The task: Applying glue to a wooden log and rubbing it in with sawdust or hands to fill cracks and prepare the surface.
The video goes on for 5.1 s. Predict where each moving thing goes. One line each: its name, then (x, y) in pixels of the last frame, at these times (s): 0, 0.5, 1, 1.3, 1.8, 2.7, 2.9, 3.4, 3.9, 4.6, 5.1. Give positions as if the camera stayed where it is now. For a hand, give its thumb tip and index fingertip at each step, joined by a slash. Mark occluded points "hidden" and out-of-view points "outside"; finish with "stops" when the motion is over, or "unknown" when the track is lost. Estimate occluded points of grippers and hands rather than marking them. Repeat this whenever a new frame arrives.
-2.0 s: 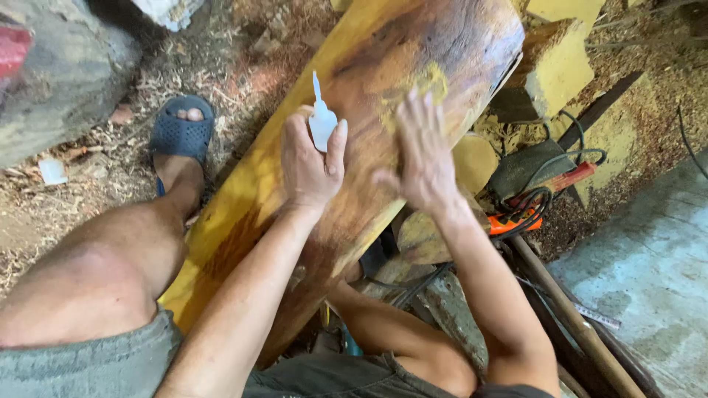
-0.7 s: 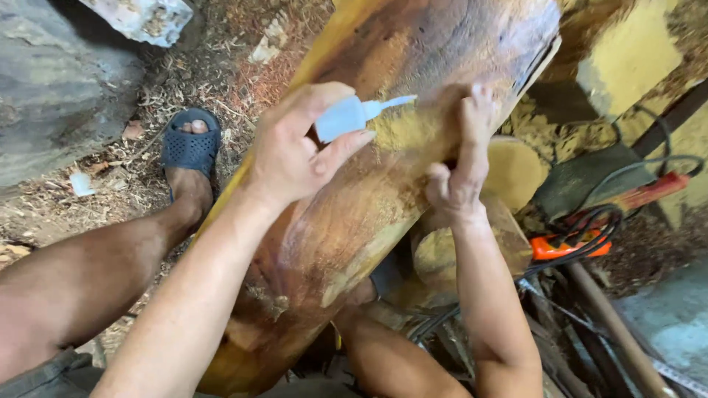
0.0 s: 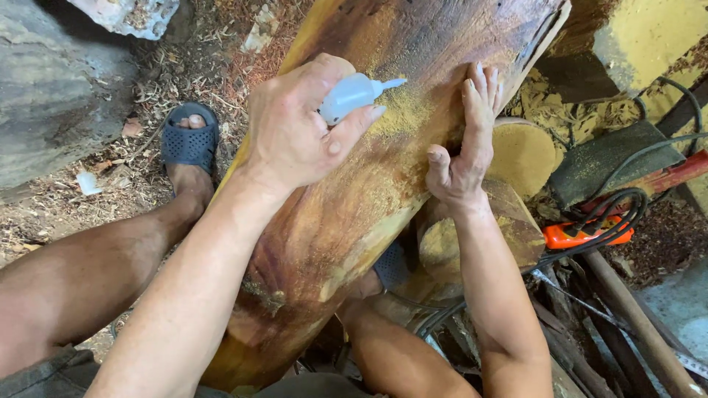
small translucent glue bottle: (351, 96) (353, 93) (303, 87) (244, 95) (290, 121) (305, 124) (301, 121) (294, 119) (273, 120) stops
left hand: (380, 107)/(354, 86) (380, 102)/(354, 86) (329, 95)/(311, 87) (261, 95)/(257, 88) (313, 129)/(298, 115) (333, 134)/(313, 115) (326, 131)/(311, 112) (318, 127)/(303, 110) (289, 124)/(274, 108) (290, 128)/(276, 107) (293, 128)/(274, 105)
right hand: (432, 150)/(469, 81) (432, 148)/(470, 81) (431, 159)/(476, 86) (355, 166)/(371, 62) (401, 183)/(431, 101) (414, 172)/(445, 101) (404, 187)/(431, 111) (350, 227)/(359, 169) (385, 196)/(416, 115) (369, 166)/(397, 69) (343, 218)/(354, 117)

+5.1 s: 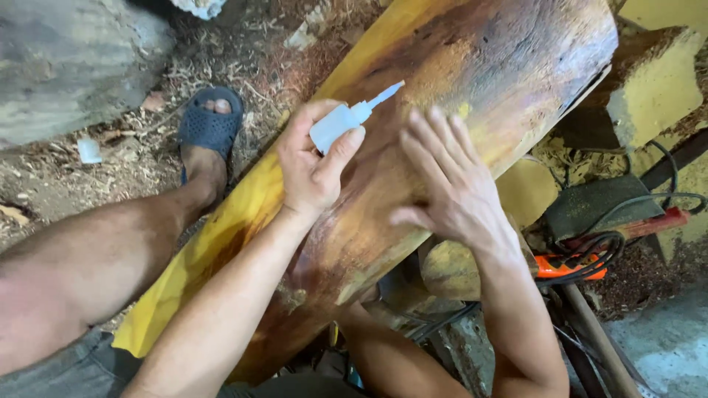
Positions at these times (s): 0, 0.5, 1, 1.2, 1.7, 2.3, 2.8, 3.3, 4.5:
small translucent glue bottle: (338, 125) (341, 130) (366, 153) (371, 152) (378, 148) (412, 127) (384, 114) (305, 115) (303, 121)
left hand: (357, 132)/(340, 108) (358, 137)/(342, 113) (387, 164)/(372, 135) (391, 162)/(377, 138) (400, 158)/(384, 134) (430, 138)/(418, 113) (405, 124)/(388, 105) (319, 116)/(312, 101) (314, 124)/(306, 109)
right hand: (384, 221)/(408, 129) (392, 225)/(408, 154) (476, 215)/(497, 164) (484, 204)/(500, 158) (492, 195)/(512, 155) (535, 172)/(555, 153) (530, 182)/(551, 157) (361, 279)/(371, 219) (363, 237)/(399, 170)

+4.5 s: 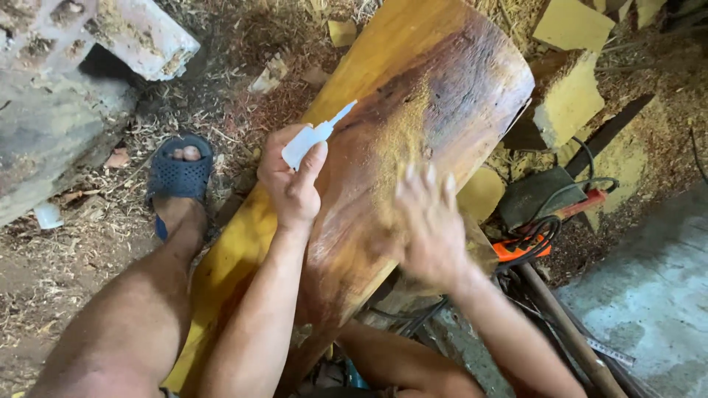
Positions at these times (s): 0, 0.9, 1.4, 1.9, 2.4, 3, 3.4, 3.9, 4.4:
small translucent glue bottle: (305, 144) (302, 141) (306, 142) (300, 136) (309, 136) (310, 136) (281, 133) (270, 135) (261, 136)
left hand: (318, 146)/(306, 131) (314, 141)/(304, 129) (318, 142)/(307, 130) (310, 135)/(300, 123) (318, 136)/(312, 124) (315, 147)/(307, 133) (273, 135)/(277, 157) (237, 145)/(246, 157) (246, 137)/(257, 158)
right hand: (372, 245)/(397, 178) (384, 155)/(432, 67) (387, 179)/(403, 95) (366, 221)/(378, 134) (417, 141)/(427, 61) (600, 169)/(613, 160) (441, 278)/(483, 273) (434, 260)/(476, 250) (422, 276)/(450, 252)

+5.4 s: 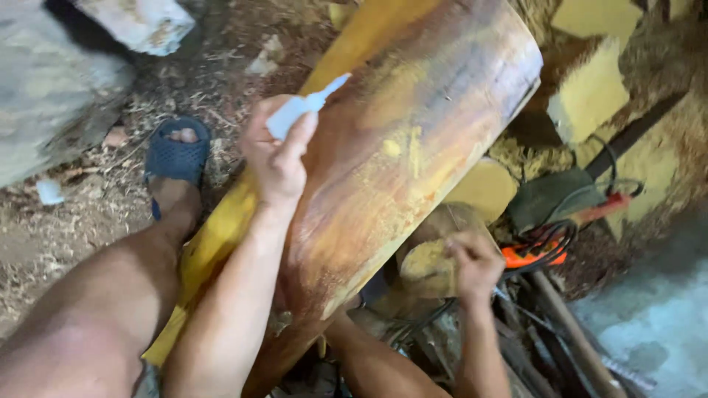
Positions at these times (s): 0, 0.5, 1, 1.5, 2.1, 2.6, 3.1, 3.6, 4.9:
small translucent glue bottle: (292, 114) (279, 120) (277, 120) (283, 119) (270, 113) (252, 108) (285, 82) (280, 91) (308, 93)
left hand: (305, 114)/(296, 104) (288, 121)/(280, 110) (291, 121)/(283, 109) (293, 118)/(290, 108) (281, 112)/(277, 102) (259, 107)/(266, 95) (265, 81)/(294, 87) (261, 91)/(289, 90) (321, 95)/(302, 77)
right hand: (450, 244)/(450, 241) (415, 85)/(407, 74) (341, 146)/(352, 67) (349, 146)/(360, 54) (336, 171)/(317, 81) (352, 166)/(351, 77) (290, 193)/(302, 103) (295, 206)/(298, 109) (542, 222)/(550, 211)

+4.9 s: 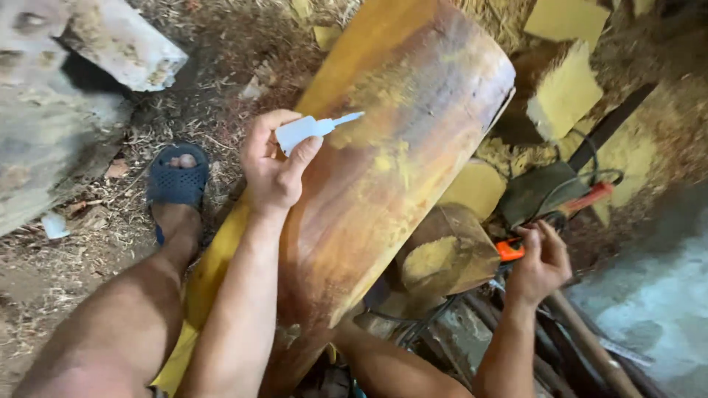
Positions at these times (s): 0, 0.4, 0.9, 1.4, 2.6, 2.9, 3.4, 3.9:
small translucent glue bottle: (301, 134) (383, 82) (398, 75) (411, 82) (386, 78) (380, 74) (366, 78) (368, 66)
left hand: (314, 136)/(294, 119) (414, 85)/(392, 66) (432, 80)/(406, 54) (445, 85)/(417, 65) (424, 82)/(391, 63) (416, 77)/(385, 61) (403, 80)/(373, 67) (402, 67)/(371, 51)
right hand: (534, 231)/(540, 221) (522, 228)/(527, 220) (521, 224)/(523, 216) (522, 223)/(521, 215) (518, 218)/(517, 211) (519, 219)/(519, 212) (518, 216)/(518, 209) (519, 213)/(519, 207)

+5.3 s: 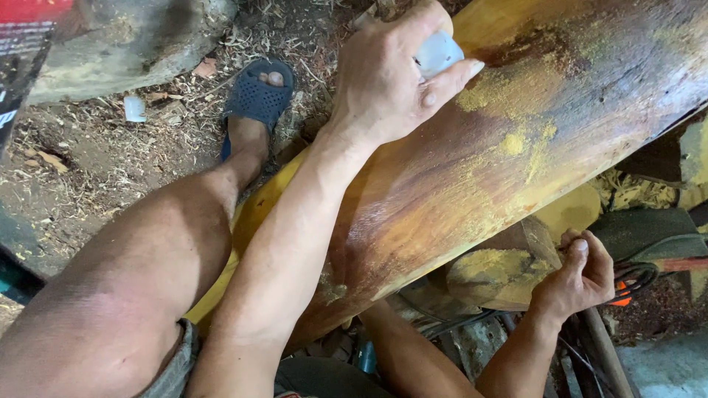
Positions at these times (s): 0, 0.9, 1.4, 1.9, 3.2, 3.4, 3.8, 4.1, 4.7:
small translucent glue bottle: (438, 55) (438, 64) (465, 48) (445, 62) (410, 70) (406, 63) (406, 71) (409, 70) (396, 75)
left hand: (473, 60)/(441, 56) (478, 70)/(452, 56) (501, 57)/(475, 40) (451, 88)/(439, 49) (432, 87)/(400, 59) (428, 75)/(396, 54) (429, 81)/(397, 56) (429, 80)/(400, 59) (415, 87)/(386, 66)
right hand: (582, 241)/(585, 234) (581, 243)/(584, 236) (588, 249)/(589, 242) (550, 292)/(574, 294) (493, 250)/(496, 250) (522, 249)/(521, 248) (553, 61)/(538, 54) (475, 98)/(522, 22) (466, 102)/(526, 11)

